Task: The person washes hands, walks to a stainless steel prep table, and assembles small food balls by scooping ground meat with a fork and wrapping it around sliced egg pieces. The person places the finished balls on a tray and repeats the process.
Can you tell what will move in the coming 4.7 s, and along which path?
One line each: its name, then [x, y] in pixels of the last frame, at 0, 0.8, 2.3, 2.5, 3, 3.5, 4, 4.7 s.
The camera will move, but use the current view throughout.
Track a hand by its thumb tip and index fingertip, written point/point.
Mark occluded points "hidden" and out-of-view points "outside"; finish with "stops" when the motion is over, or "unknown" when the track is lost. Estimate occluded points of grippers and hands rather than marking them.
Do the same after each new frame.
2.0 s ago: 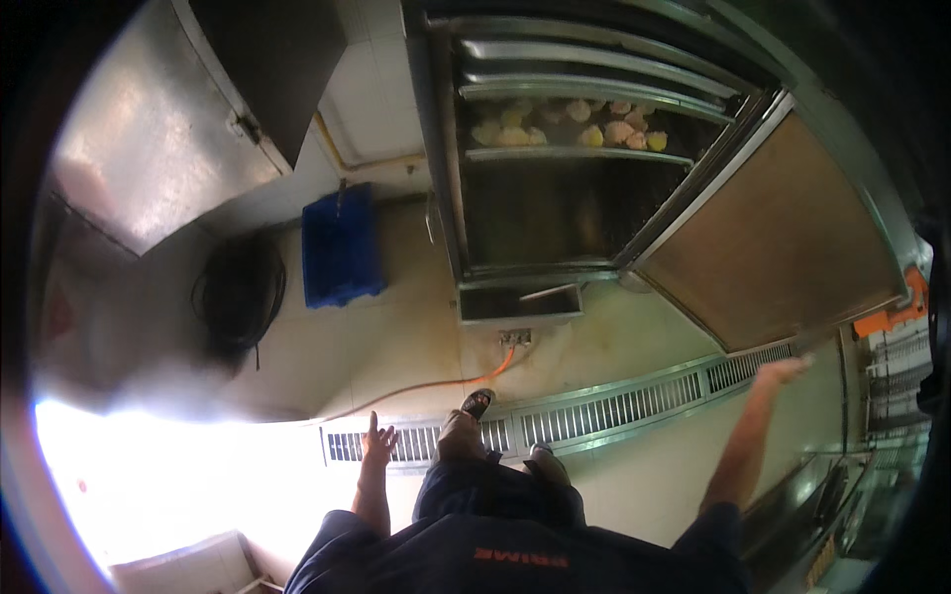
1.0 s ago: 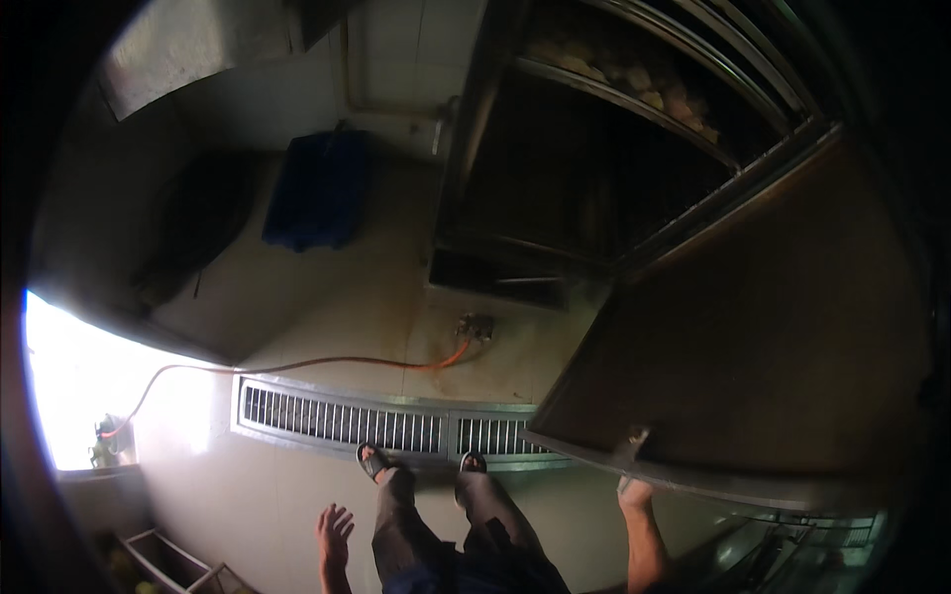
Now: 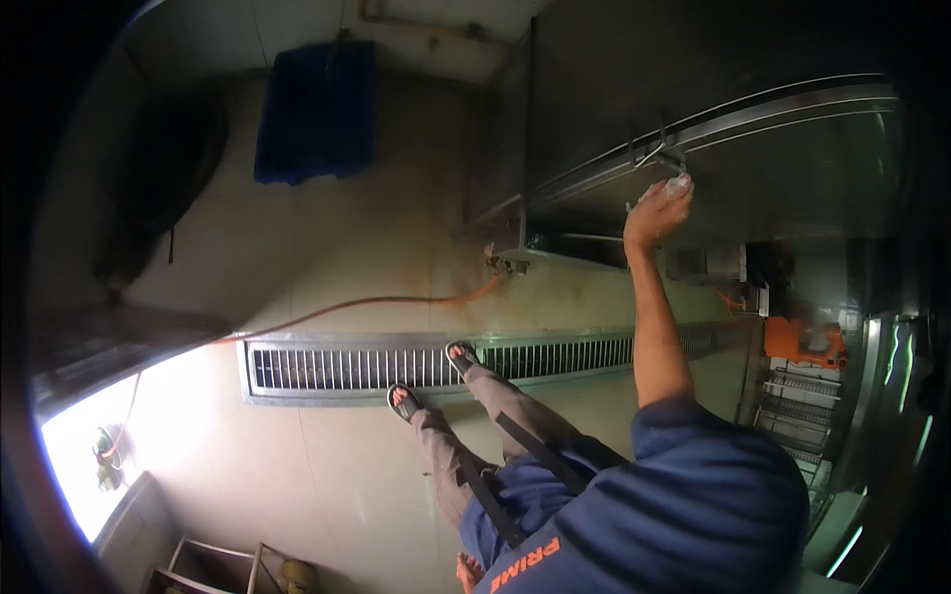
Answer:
steel steamer cabinet door: [721, 186] [690, 189] [690, 189] [690, 189] [690, 189] [690, 189] hidden hidden
left hand: [457, 551]/[464, 553] [426, 521]/[424, 520] [478, 522]/[480, 528] [472, 525]/[474, 530] [398, 485]/[385, 483] [551, 388]/[528, 384] [675, 343]/[659, 336] [740, 335]/[737, 335]
right hand: [677, 179]/[663, 180] [650, 224]/[633, 213] [484, 265]/[485, 265] [486, 275]/[476, 273] [595, 485]/[598, 478] [574, 488]/[575, 488] [674, 441]/[677, 439] [724, 419]/[721, 421]

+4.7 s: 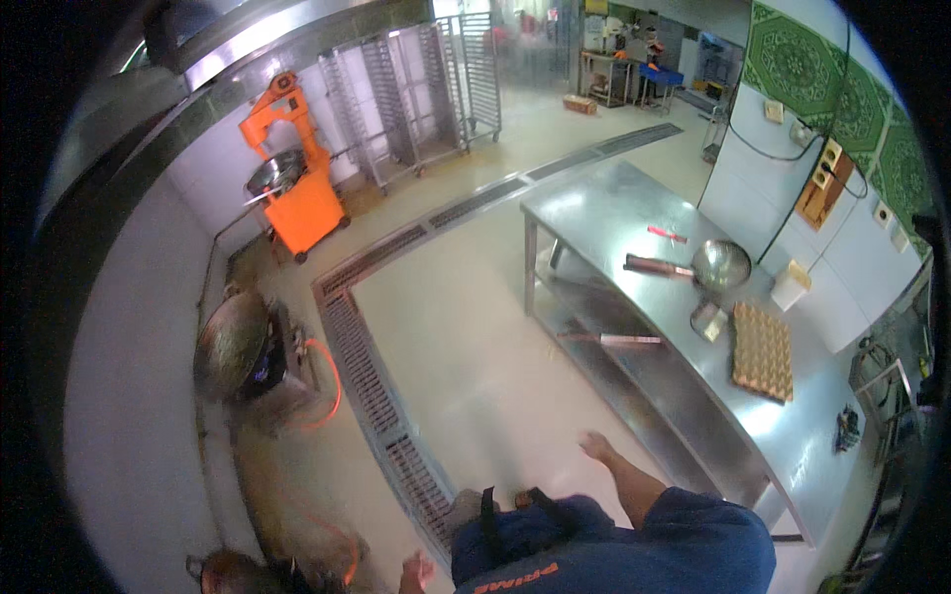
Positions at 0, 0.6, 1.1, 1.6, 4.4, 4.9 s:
left hand: [419, 548]/[423, 552] [361, 275]/[365, 278] [406, 232]/[406, 237] [476, 142]/[475, 146] [676, 96]/[675, 98] [695, 91]/[694, 92]
right hand: [576, 444]/[577, 438] [505, 214]/[509, 213] [506, 131]/[508, 130] [552, 211]/[552, 216] [717, 105]/[717, 106] [720, 114]/[720, 116]

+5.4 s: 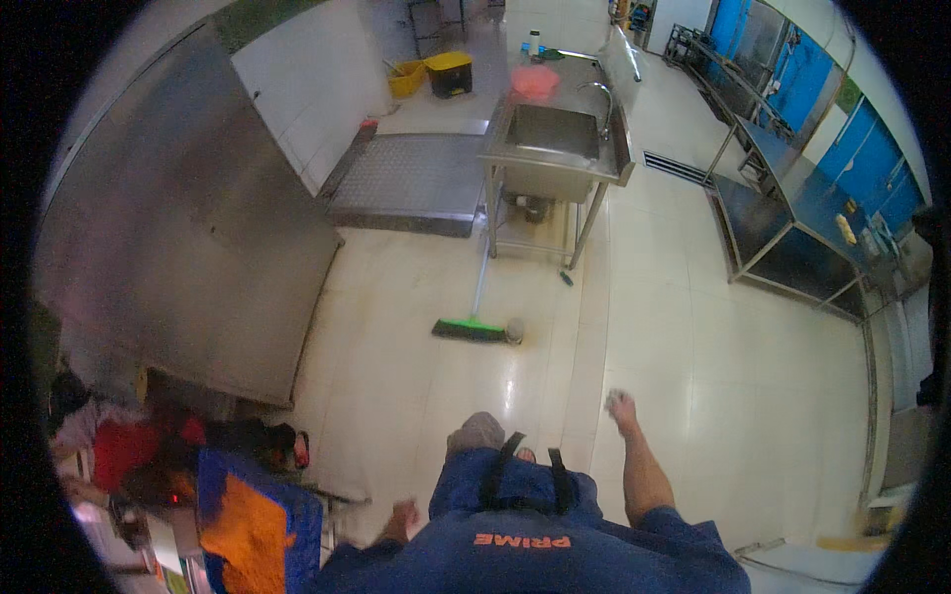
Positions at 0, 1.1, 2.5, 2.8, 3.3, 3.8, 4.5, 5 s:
left hand: [419, 498]/[417, 493] [424, 197]/[419, 202] [570, 118]/[573, 125] [571, 127]/[563, 129] [575, 129]/[570, 134] [567, 127]/[566, 125] [574, 115]/[574, 117] [561, 123]/[568, 119]
right hand: [609, 400]/[608, 400] [598, 152]/[607, 154] [567, 117]/[564, 122] [567, 124]/[566, 130] [570, 121]/[569, 127] [573, 126]/[566, 126] [575, 113]/[565, 118] [570, 125]/[562, 128]

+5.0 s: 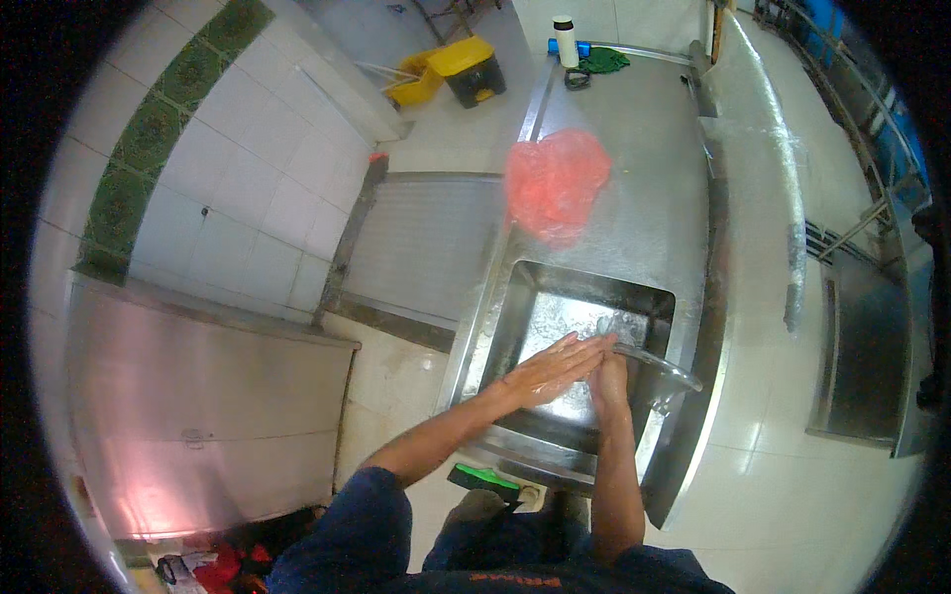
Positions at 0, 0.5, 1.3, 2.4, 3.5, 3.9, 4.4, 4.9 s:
left hand: [577, 376]/[597, 354] [603, 332]/[610, 331] [610, 356]/[633, 330] [605, 325]/[615, 332] [465, 478]/[455, 465] outside outside outside
right hand: [606, 338]/[592, 334] [607, 315]/[601, 301] [593, 336]/[606, 323] [593, 374]/[591, 366] [595, 393]/[595, 365] [492, 470]/[487, 453] [438, 542]/[446, 537] outside

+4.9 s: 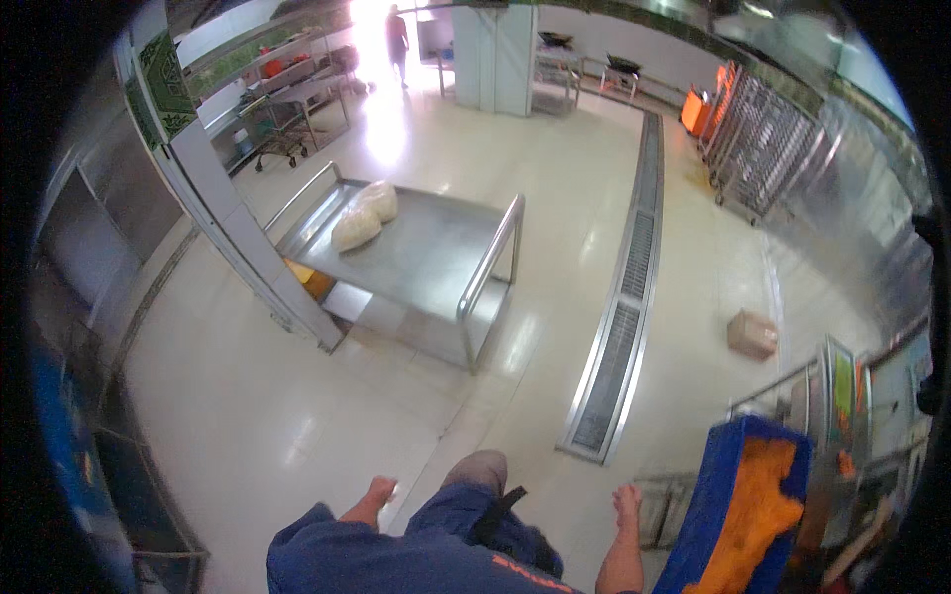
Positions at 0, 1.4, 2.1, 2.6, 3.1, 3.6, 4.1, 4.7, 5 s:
clear plastic strip curtain: [847, 223] [847, 223] [847, 223] [845, 206] [853, 175] hidden hidden hidden hidden
left hand: [397, 481]/[394, 484] [659, 210]/[658, 213] [781, 188]/[780, 188] [830, 201]/[835, 194] [855, 170]/[846, 157] [827, 207]/[828, 195] [861, 257]/[860, 257] [863, 270]/[861, 270] [886, 295]/[884, 296]
right hand: [623, 486]/[626, 483] [754, 235]/[753, 238] [778, 253]/[777, 256] [835, 222]/[836, 226] [866, 247]/[865, 250] [851, 262]/[850, 267] [849, 295]/[847, 295] [885, 311]/[884, 315] [879, 322]/[878, 322]

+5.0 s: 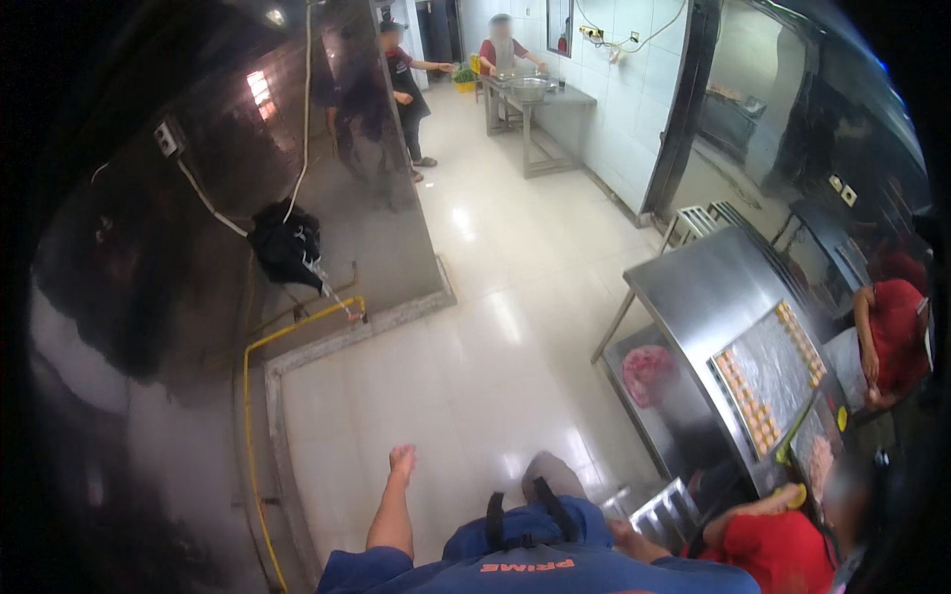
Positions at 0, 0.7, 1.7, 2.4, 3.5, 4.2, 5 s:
left hand: [414, 447]/[412, 447] [439, 346]/[437, 356] [446, 208]/[445, 213] [404, 156]/[400, 168] [466, 119]/[465, 127] [445, 137]/[445, 141] [431, 111]/[434, 120]
right hand: [603, 524]/[599, 526] [558, 239]/[560, 242] [533, 154]/[532, 158] [486, 104]/[484, 108] [471, 108]/[473, 117] [462, 124]/[465, 127] [434, 104]/[433, 115]

